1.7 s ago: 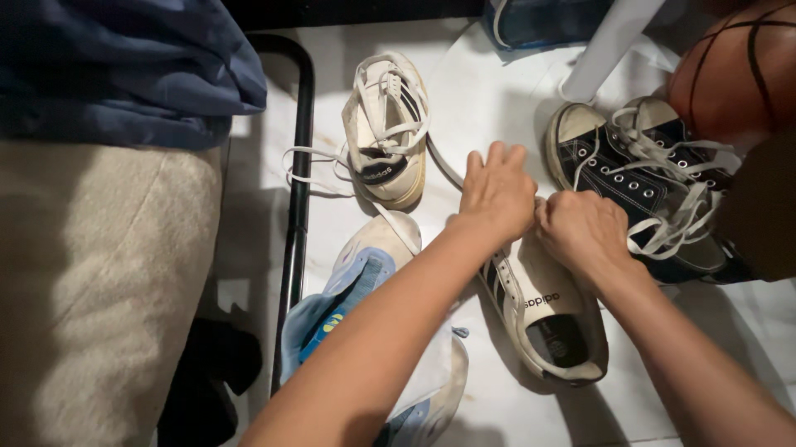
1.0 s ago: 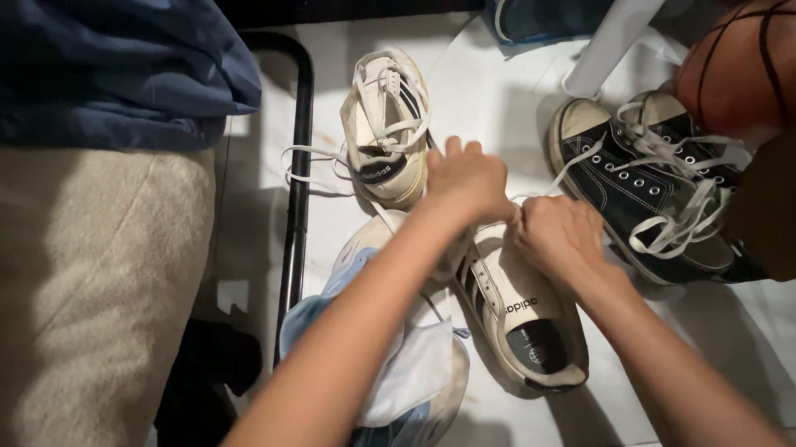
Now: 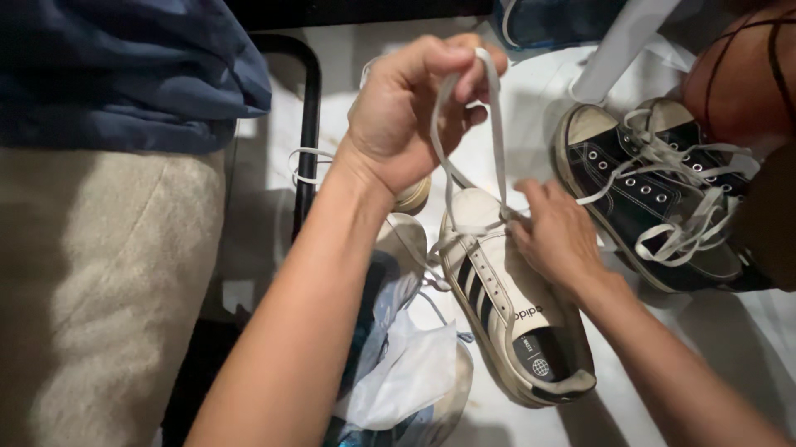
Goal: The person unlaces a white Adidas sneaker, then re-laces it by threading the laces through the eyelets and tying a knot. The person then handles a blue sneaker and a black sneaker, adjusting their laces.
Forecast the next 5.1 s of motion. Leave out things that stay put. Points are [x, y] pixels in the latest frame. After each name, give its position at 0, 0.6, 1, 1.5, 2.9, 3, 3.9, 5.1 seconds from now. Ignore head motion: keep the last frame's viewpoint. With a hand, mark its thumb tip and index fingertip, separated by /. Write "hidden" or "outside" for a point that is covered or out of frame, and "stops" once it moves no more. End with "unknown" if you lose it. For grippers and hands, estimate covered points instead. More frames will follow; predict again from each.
white Adidas sneaker with black stripes: [514, 298] [524, 300] [523, 300] [522, 304] [536, 308] [540, 305] [533, 306] [533, 308]
white shoelace: [479, 124] [492, 210] [481, 142] [486, 217] [530, 188] [557, 169] [496, 200] [550, 170]
left hand: [457, 40]/[451, 86] [503, 228]/[501, 211] [512, 214]/[509, 214] [494, 201]/[495, 208] [517, 267]/[488, 224] [518, 267]/[489, 224] [507, 266]/[479, 227] [510, 269]/[476, 228]
right hand: [506, 218]/[520, 203] [503, 199]/[499, 193] [493, 100]/[489, 113] [517, 235]/[523, 229] [579, 173]/[568, 178] [648, 112]/[637, 110] [523, 228]/[521, 219] [682, 65]/[673, 71]

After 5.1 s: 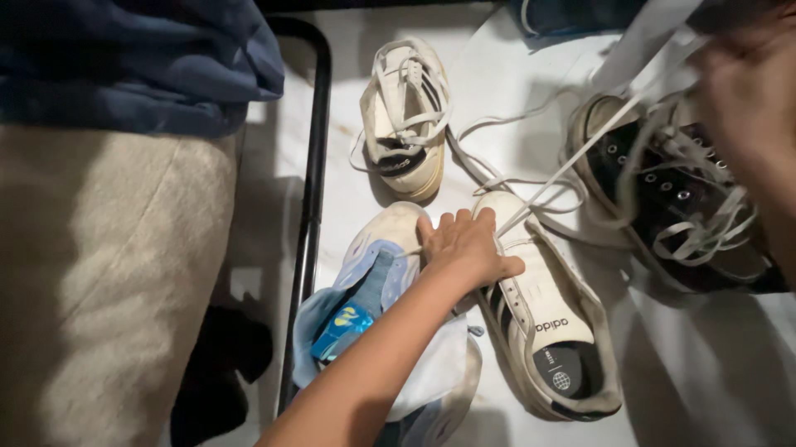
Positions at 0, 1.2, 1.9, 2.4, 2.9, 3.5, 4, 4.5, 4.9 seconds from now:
white Adidas sneaker with black stripes: [545, 308] [548, 312] [540, 309] [524, 160] [505, 125] [499, 128] [494, 131] [497, 120] [497, 120]
white shoelace: [566, 168] [544, 178] [534, 167] outside [493, 96] [511, 105] [497, 110] [506, 102] [506, 102]
white cleaning wipe: [438, 366] [438, 366] [438, 366] [438, 366] [438, 366] [438, 366] [438, 366] [377, 407] [394, 370]
light blue sneaker without laces: [357, 296] [357, 296] [357, 296] [357, 296] [357, 296] [357, 296] [357, 296] [379, 302] [380, 306]
left hand: [523, 268]/[488, 225] [522, 267]/[490, 228] [528, 291]/[509, 249] [513, 123]/[509, 116] [484, 126]/[478, 86] [475, 110]/[475, 97] [429, 219]/[419, 201] [413, 259]/[381, 226] [398, 304]/[379, 288]
right hand: [711, 62]/[701, 68] [567, 192]/[579, 190] [526, 162]/[540, 162] outside [518, 108]/[527, 99] [494, 198]/[493, 148] [514, 142]/[494, 113] [402, 422]/[393, 355] [434, 358]/[417, 358]

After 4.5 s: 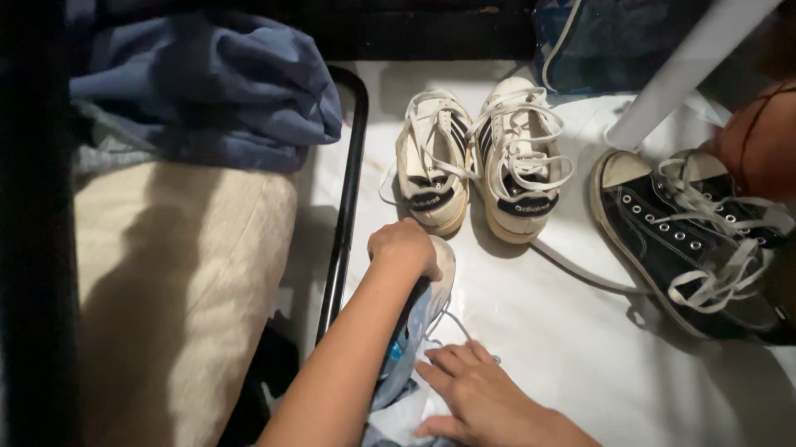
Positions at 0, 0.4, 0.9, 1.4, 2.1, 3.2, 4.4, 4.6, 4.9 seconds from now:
white cleaning wipe: [417, 410] [429, 381] [607, 314] [633, 307] [620, 306] [517, 294] [428, 265] [451, 248] [480, 245]
light blue sneaker without laces: [413, 317] [410, 319] [391, 312] [391, 312] [391, 312] [391, 312] [402, 307] [413, 305] [418, 304]
light blue sneaker with loose lace: [404, 435] [404, 435] [404, 435] [434, 406] [479, 361] [463, 375] [483, 394] stops
left hand: [437, 280]/[407, 246] [421, 321]/[402, 306] [502, 372]/[478, 324] [509, 399]/[488, 304] [521, 355]/[498, 283] [517, 360]/[490, 321] [453, 342]/[425, 294] [456, 341]/[420, 296] [460, 333]/[425, 291]
right hand: [427, 434]/[418, 369] [456, 374]/[439, 374] [641, 280]/[573, 276] [636, 284]/[594, 272] [602, 327]/[596, 307] [519, 321]/[509, 305] [449, 285]/[448, 278] [472, 258]/[480, 268] [492, 258]/[493, 261]

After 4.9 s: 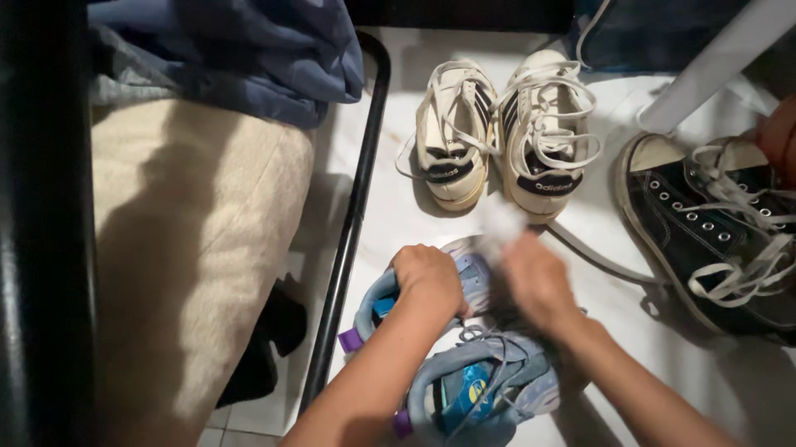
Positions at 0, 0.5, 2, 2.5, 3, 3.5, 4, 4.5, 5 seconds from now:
white cleaning wipe: [500, 227] [498, 232] [758, 117] [629, 137] [634, 147] [657, 129] [653, 129] [649, 129] [639, 133]
light blue sneaker without laces: [429, 286] [440, 281] [454, 273] stops
left hand: [469, 318]/[435, 273] [476, 305]/[438, 271] [736, 258]/[730, 177] [727, 252]/[714, 198] [718, 258]/[711, 212] [708, 253]/[700, 201] [719, 267]/[706, 201] [711, 270]/[682, 213] [699, 262]/[696, 197]
right hand: [508, 244]/[508, 248] [516, 227]/[509, 227] [785, 135]/[780, 134] [636, 157]/[632, 132] [607, 175]/[637, 135] [627, 148]/[664, 130] [669, 153]/[668, 139] [677, 136]/[668, 139] [664, 165]/[665, 135]

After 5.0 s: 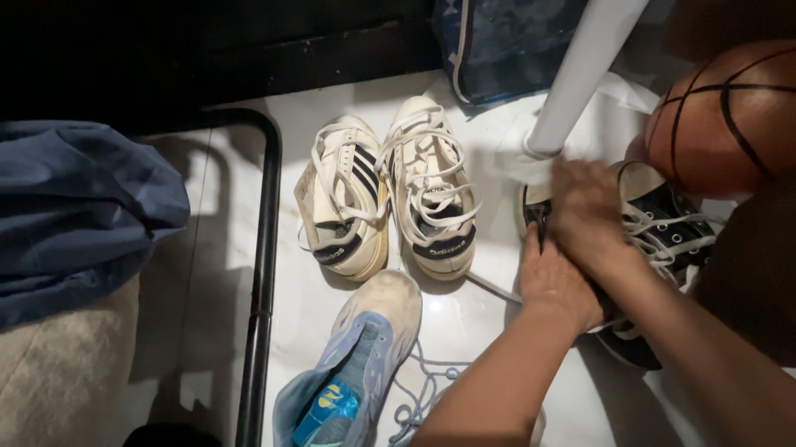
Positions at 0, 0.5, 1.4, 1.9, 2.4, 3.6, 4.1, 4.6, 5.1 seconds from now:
white cleaning wipe: [525, 168] [621, 186] [609, 161] [601, 162] [644, 181] [641, 210] stops
blue-grey shoelace: [423, 385] [423, 385] [423, 385] [423, 385] [423, 385] [580, 274] [495, 372] [453, 374] [456, 424]
left hand: [606, 291]/[590, 224] [619, 272]/[634, 214] [606, 266]/[615, 225] [635, 287]/[621, 228] [495, 288]/[470, 276] [413, 191]/[412, 216] [436, 437]/[424, 394] [370, 232]/[366, 239] [404, 222]/[400, 228]
right hand: [553, 197]/[547, 168] [635, 175]/[637, 170] [615, 184]/[614, 175] [633, 189]/[626, 167] [604, 207]/[625, 234] [614, 272]/[612, 266] [542, 385]/[533, 375] [526, 407]/[524, 410] [537, 399]/[510, 332]

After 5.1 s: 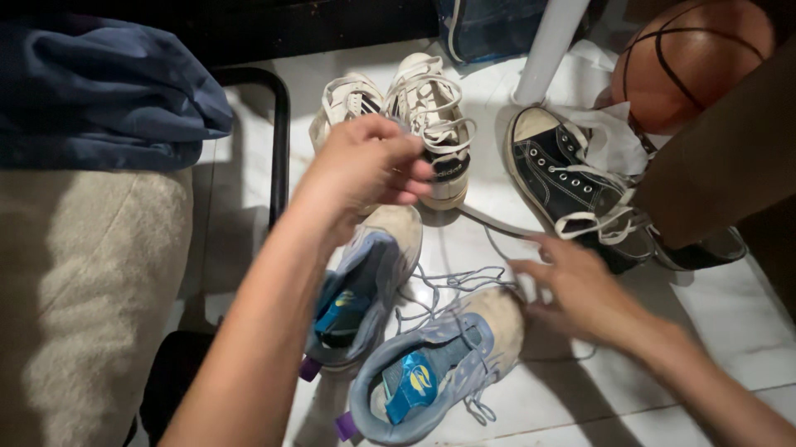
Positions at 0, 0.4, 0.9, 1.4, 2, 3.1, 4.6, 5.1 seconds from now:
light blue sneaker with loose lace: [438, 366] [438, 366] [438, 366] [450, 360] [444, 362] [432, 371] [429, 383] [431, 384]
blue-grey shoelace: [460, 273] [517, 257] [552, 260] [556, 268] [545, 290] [462, 303] [470, 300] [475, 318]
left hand: [418, 141]/[414, 148] [523, 252]/[510, 243] [543, 300]/[543, 296] [463, 327]/[465, 282] [443, 337]/[451, 310] [443, 329]/[444, 322] [462, 337]/[455, 341] [465, 335]/[466, 335]
right hand: [525, 314]/[503, 262] [534, 243]/[501, 234] [543, 230]/[528, 238] [600, 205]/[589, 212] [576, 240]/[577, 246] [466, 304]/[468, 304] [468, 315]/[461, 301] [469, 318]/[456, 304]

